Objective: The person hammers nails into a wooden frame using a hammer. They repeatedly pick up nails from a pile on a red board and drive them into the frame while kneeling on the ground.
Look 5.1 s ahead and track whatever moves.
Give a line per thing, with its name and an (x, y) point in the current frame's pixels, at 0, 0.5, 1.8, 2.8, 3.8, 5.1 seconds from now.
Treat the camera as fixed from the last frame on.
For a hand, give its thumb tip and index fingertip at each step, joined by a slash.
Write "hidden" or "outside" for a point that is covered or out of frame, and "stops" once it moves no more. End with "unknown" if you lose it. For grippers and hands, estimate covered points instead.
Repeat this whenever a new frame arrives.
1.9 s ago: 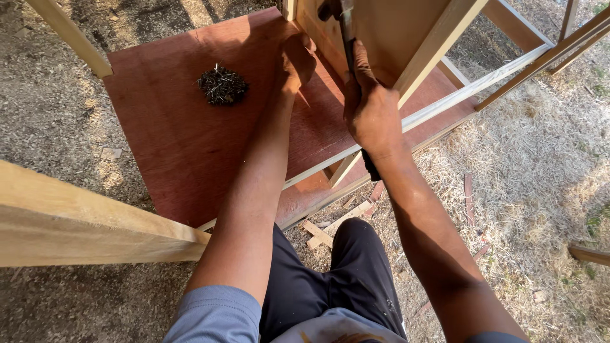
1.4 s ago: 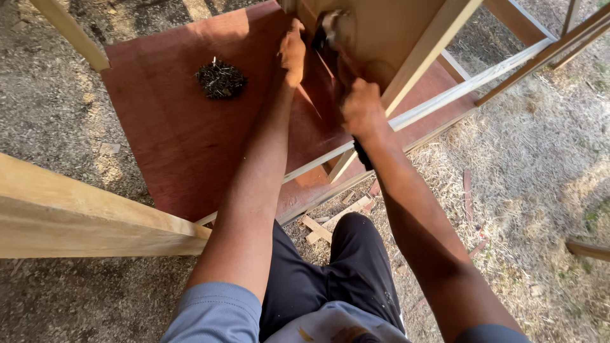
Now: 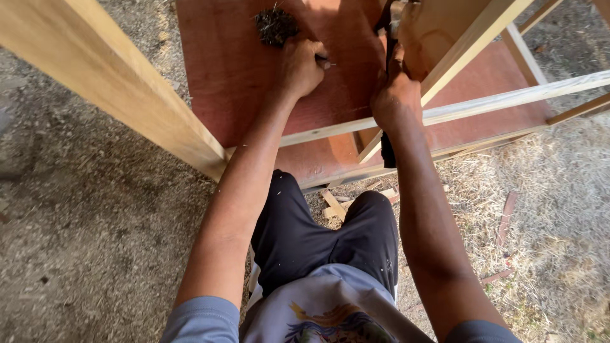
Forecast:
claw hammer with black grip: (392, 62) (389, 61) (373, 85) (376, 72) (366, 73) (351, 69)
small metal nail: (323, 59) hidden (288, 58) (292, 64) hidden hidden
left hand: (324, 59)/(331, 56) (328, 34)/(329, 29) (292, 62)/(296, 63) (295, 63)/(296, 67) (296, 129)/(303, 120) (286, 72)/(301, 65)
right hand: (383, 71)/(399, 43) (380, 71)/(397, 42) (363, 97)/(371, 88) (364, 89)/(373, 69) (350, 78)/(360, 68) (347, 98)/(353, 83)

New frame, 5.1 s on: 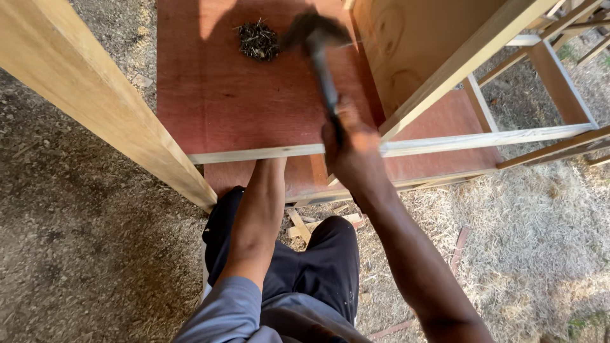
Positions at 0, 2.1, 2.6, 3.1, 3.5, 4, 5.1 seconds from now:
claw hammer with black grip: (328, 93) (335, 87) (335, 87) (332, 89) (333, 71) (319, 67) (319, 79)
left hand: (265, 87)/(280, 82) (218, 42)/(214, 28) (265, 64)/(276, 46) unknown
right hand: (321, 120)/(328, 106) (327, 84)/(326, 100) (327, 85)/(326, 101) (323, 89)/(322, 101) (323, 73)/(326, 66) (308, 73)/(315, 65) (312, 88)/(315, 82)

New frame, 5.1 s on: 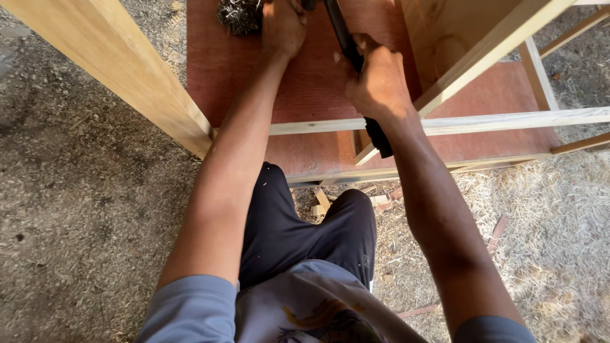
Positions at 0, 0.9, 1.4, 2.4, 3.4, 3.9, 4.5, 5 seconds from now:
claw hammer with black grip: (350, 50) (337, 38) (339, 25) (330, 28) (269, 81) (308, 108) (92, 25) (126, 37)
right hand: (342, 59)/(346, 53) (342, 51)/(344, 51) (343, 34)/(344, 28) (330, 42)/(334, 36) (255, 90)/(253, 83) (282, 133)/(283, 113) (84, 76)/(96, 49) (103, 67)/(131, 62)

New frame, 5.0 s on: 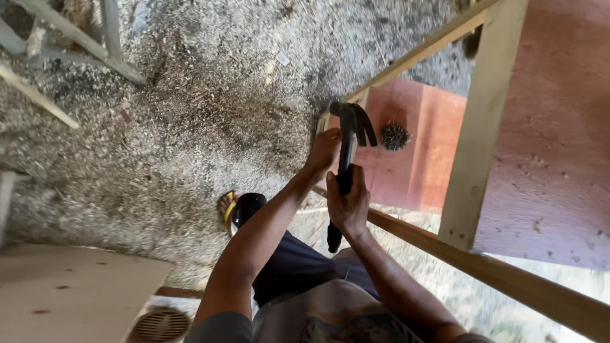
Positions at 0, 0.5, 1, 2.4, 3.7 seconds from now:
claw hammer with black grip: (346, 162) (348, 148) (362, 172) (338, 184) (336, 189)
left hand: (344, 139)/(346, 145) (342, 148)/(337, 154) (367, 153)/(361, 153) unknown
right hand: (331, 176)/(343, 174) (331, 153)/(334, 160) (355, 162)/(350, 172) (332, 177)/(336, 184) (331, 182)/(329, 187)

